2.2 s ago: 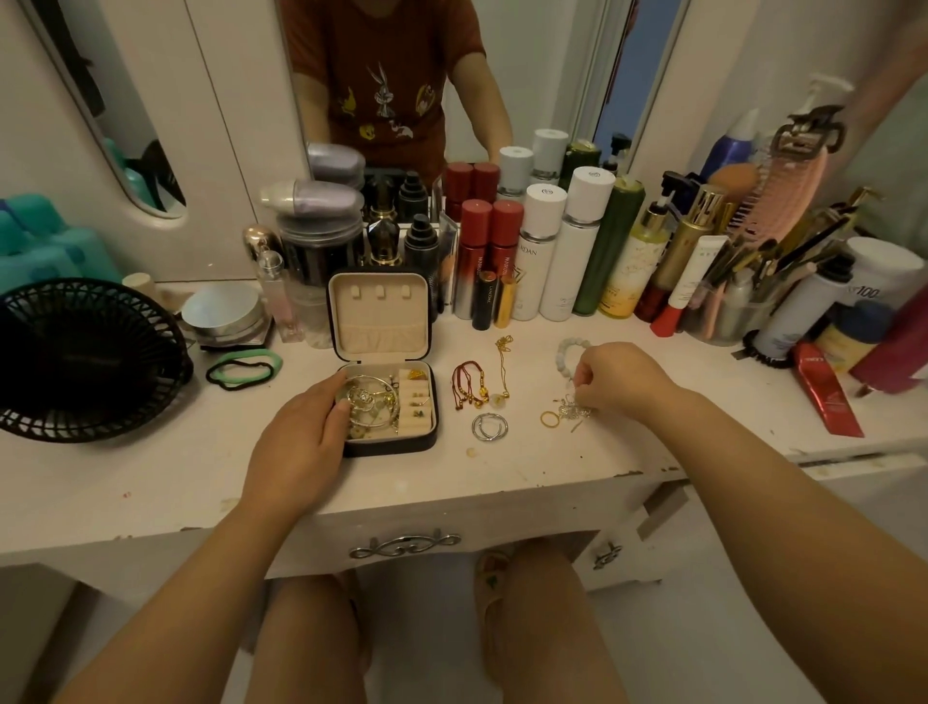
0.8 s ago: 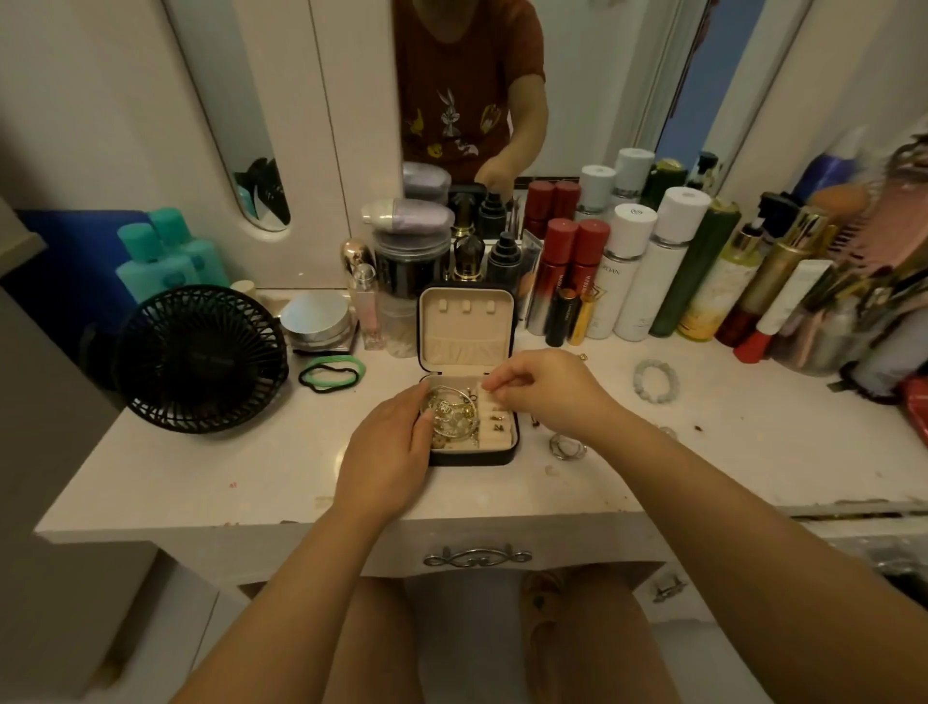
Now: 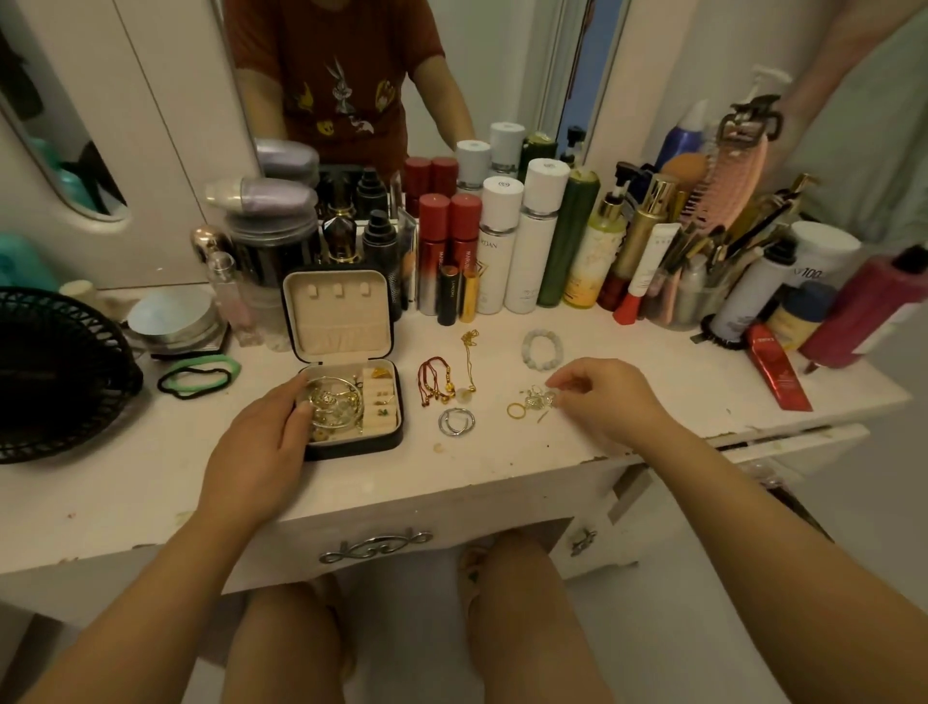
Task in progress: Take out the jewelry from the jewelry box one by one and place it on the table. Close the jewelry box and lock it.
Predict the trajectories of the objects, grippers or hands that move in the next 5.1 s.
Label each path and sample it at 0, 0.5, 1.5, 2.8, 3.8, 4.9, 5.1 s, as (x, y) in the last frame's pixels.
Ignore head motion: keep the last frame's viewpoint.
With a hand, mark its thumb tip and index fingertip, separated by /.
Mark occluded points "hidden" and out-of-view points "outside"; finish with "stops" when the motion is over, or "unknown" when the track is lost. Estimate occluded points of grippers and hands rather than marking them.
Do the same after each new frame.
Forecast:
left hand: (307, 401)/(315, 366) (306, 400)/(310, 366) (303, 398)/(309, 364) (303, 397)/(312, 364) (308, 398)/(309, 361) (252, 394)/(260, 359) (275, 385)/(278, 352)
right hand: (551, 392)/(545, 381) (523, 414)/(515, 385) (461, 403)/(452, 377) (441, 429)/(433, 392) (432, 276)/(417, 243) (386, 432)/(364, 392) (386, 450)/(371, 410)

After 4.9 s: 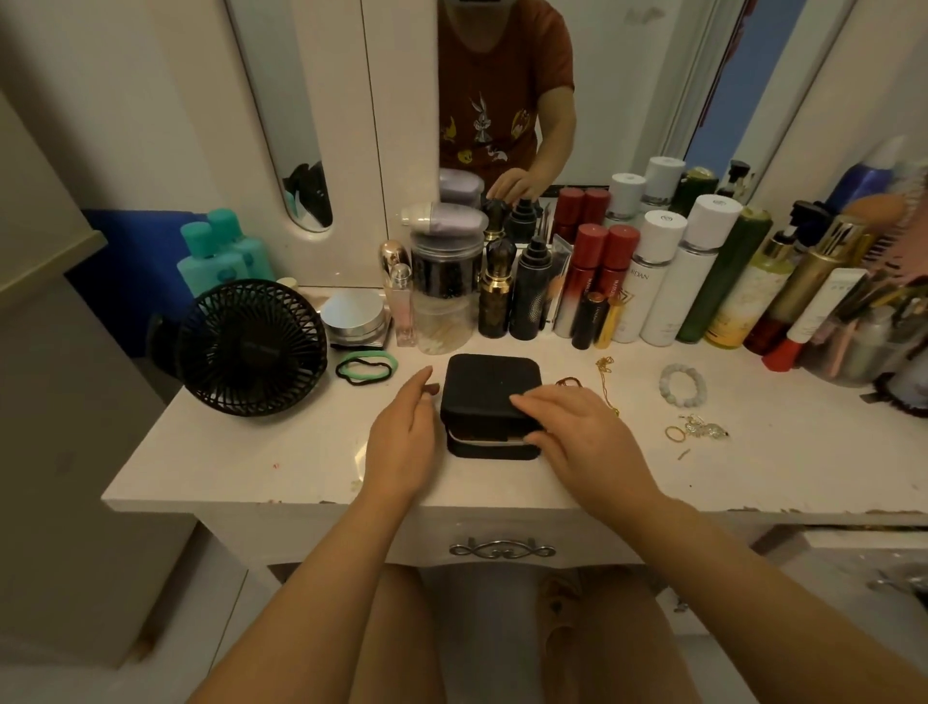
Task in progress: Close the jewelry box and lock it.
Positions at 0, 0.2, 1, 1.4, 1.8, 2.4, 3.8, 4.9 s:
left hand: (420, 389)/(425, 359) (442, 384)/(442, 355) (462, 398)/(453, 365) (491, 427)/(468, 362) (493, 430)/(475, 363) (442, 378)/(436, 350) (426, 372)/(439, 367) (467, 415)/(480, 365)
right hand: (531, 442)/(514, 401) (527, 460)/(518, 419) (519, 433)/(514, 392) (529, 409)/(516, 373) (546, 379)/(507, 349) (489, 395)/(475, 353) (477, 411)/(469, 362) (515, 451)/(518, 437)

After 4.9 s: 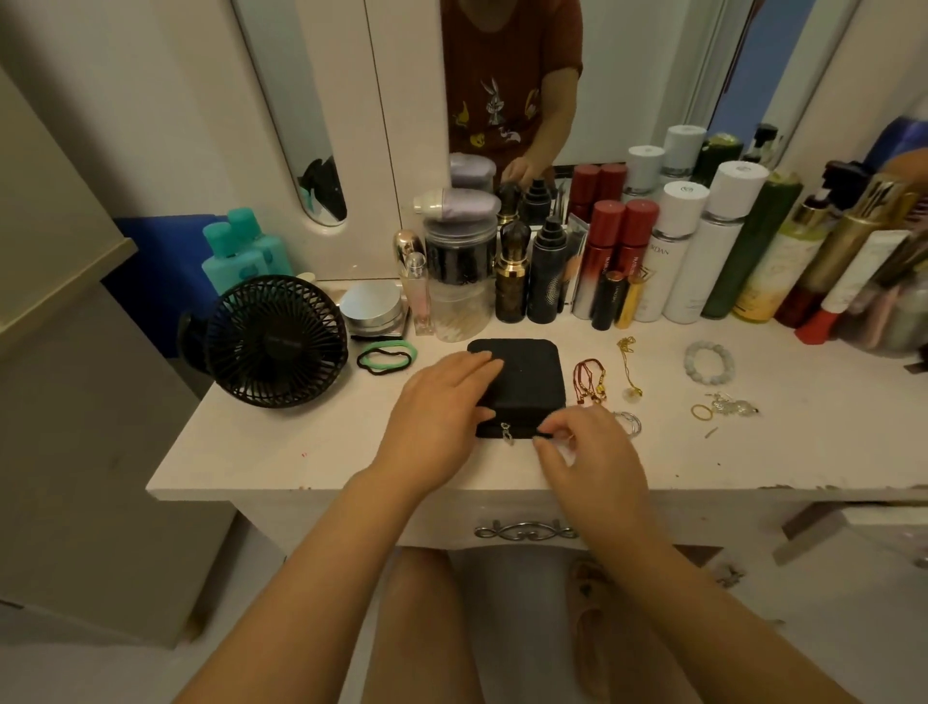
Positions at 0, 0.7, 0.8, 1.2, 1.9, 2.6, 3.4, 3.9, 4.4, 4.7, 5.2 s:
left hand: (486, 399)/(498, 349) (490, 404)/(505, 358) (488, 409)/(503, 365) (478, 421)/(497, 380) (486, 404)/(504, 362) (509, 396)/(499, 344) (517, 412)/(500, 369) (512, 420)/(500, 384) (526, 409)/(504, 353) (519, 405)/(506, 392) (517, 434)/(505, 404)
right hand: (536, 433)/(538, 419) (560, 418)/(564, 429) (571, 415)/(575, 421) (575, 366)/(590, 372) (555, 341)/(571, 338) (532, 398)/(526, 354) (533, 417)/(536, 352) (539, 427)/(532, 355) (556, 427)/(539, 350) (537, 478)/(529, 396) (532, 496)/(528, 355)

